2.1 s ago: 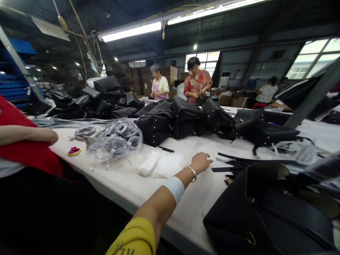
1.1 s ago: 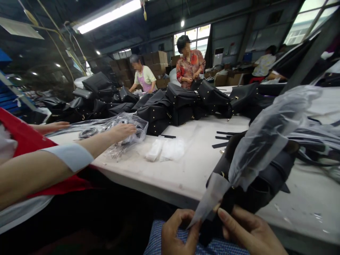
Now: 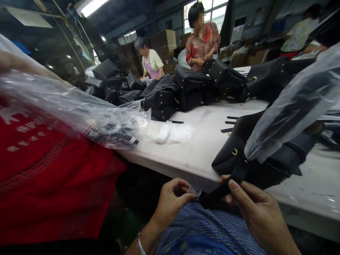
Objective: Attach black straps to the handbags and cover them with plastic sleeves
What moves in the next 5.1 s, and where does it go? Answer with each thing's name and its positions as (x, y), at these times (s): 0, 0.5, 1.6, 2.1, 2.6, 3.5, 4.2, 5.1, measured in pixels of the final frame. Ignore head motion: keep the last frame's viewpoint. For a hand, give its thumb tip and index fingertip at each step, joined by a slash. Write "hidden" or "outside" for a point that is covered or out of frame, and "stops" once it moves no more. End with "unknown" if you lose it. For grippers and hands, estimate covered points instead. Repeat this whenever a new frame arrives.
small clear plastic sleeve: (193, 193) (195, 201) (194, 202) (212, 193) (221, 185) (230, 172) (219, 189) hidden
left hand: (196, 195)/(191, 189) (198, 199)/(196, 193) (196, 199)/(195, 190) (222, 174)/(220, 172) (236, 164)/(233, 162) (221, 178)/(230, 175) (211, 174)/(219, 177) unknown
right hand: (227, 183)/(219, 177) (224, 179)/(219, 174) (224, 179)/(218, 176) (235, 179)/(230, 171) (232, 174)/(232, 184) (233, 171)/(234, 191) (232, 172)/(239, 195) outside

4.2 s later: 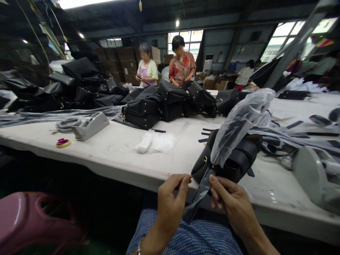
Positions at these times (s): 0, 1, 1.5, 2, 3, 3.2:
small clear plastic sleeve: (199, 196) hidden hidden hidden (204, 191) (203, 191)
piece of clear tape: hidden hidden hidden (276, 196) (208, 189) (206, 187)
right hand: (209, 178)/(214, 199) outside outside (280, 206)/(276, 209) (202, 187)/(199, 187) (201, 185)/(196, 184)

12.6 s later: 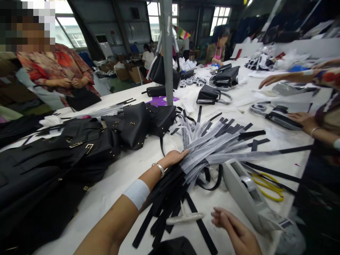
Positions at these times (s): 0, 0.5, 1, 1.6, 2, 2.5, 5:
large bundle of sleeved black straps: (199, 154) (209, 145) (211, 150) (211, 148) (219, 154) (217, 152) (194, 153)
small bunch of sleeved black straps: (186, 132) (186, 132) (186, 132) (185, 146) (176, 151) (178, 136) (198, 118)
left hand: (189, 150)/(181, 163) (199, 168)/(193, 162) (213, 181)/(201, 163) (194, 157)/(186, 155) (178, 142)/(179, 145) (186, 132)/(186, 137) (257, 128)/(254, 138)

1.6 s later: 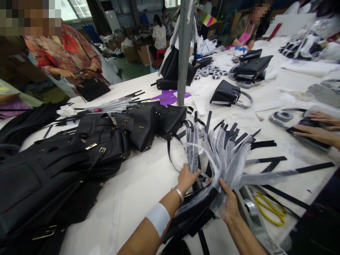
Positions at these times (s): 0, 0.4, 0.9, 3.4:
large bundle of sleeved black straps: (220, 177) (228, 185) (225, 185) (201, 176)
small bunch of sleeved black straps: (192, 157) (183, 165) (189, 156) (210, 129)
left hand: (201, 171)/(193, 166) (186, 157)/(187, 158) (196, 155)/(196, 158) (278, 171)/(270, 175)
right hand: (217, 180)/(213, 178) (231, 185)/(222, 181) (222, 183)/(216, 180) (212, 149)/(206, 144)

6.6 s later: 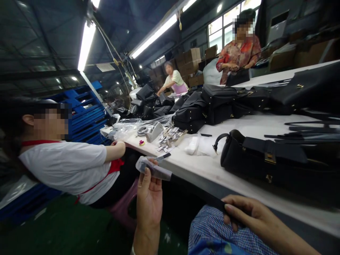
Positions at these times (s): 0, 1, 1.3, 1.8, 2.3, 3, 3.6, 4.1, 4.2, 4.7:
black handbag with gold clasp: (276, 164) (276, 164) (276, 164) (276, 164) (276, 164) (276, 164) (276, 164) (276, 164) (276, 164) (274, 176)
black strap in plastic sleeve: (162, 172) (209, 168) (200, 175) (218, 193) (235, 199) (261, 201) (327, 205) (269, 158) (272, 154) (276, 155)
left hand: (148, 169)/(146, 160) (190, 180)/(197, 189) (203, 163)/(209, 172) (214, 191)/(222, 214) (228, 202)/(232, 215) (239, 193)/(243, 195) outside/(326, 222) outside outside outside
right hand: (221, 207)/(220, 215) (203, 165)/(198, 176) (198, 190)/(195, 200) (240, 172)/(237, 176) (285, 189)/(277, 197) (331, 213)/(315, 198) outside/(330, 182) outside outside outside

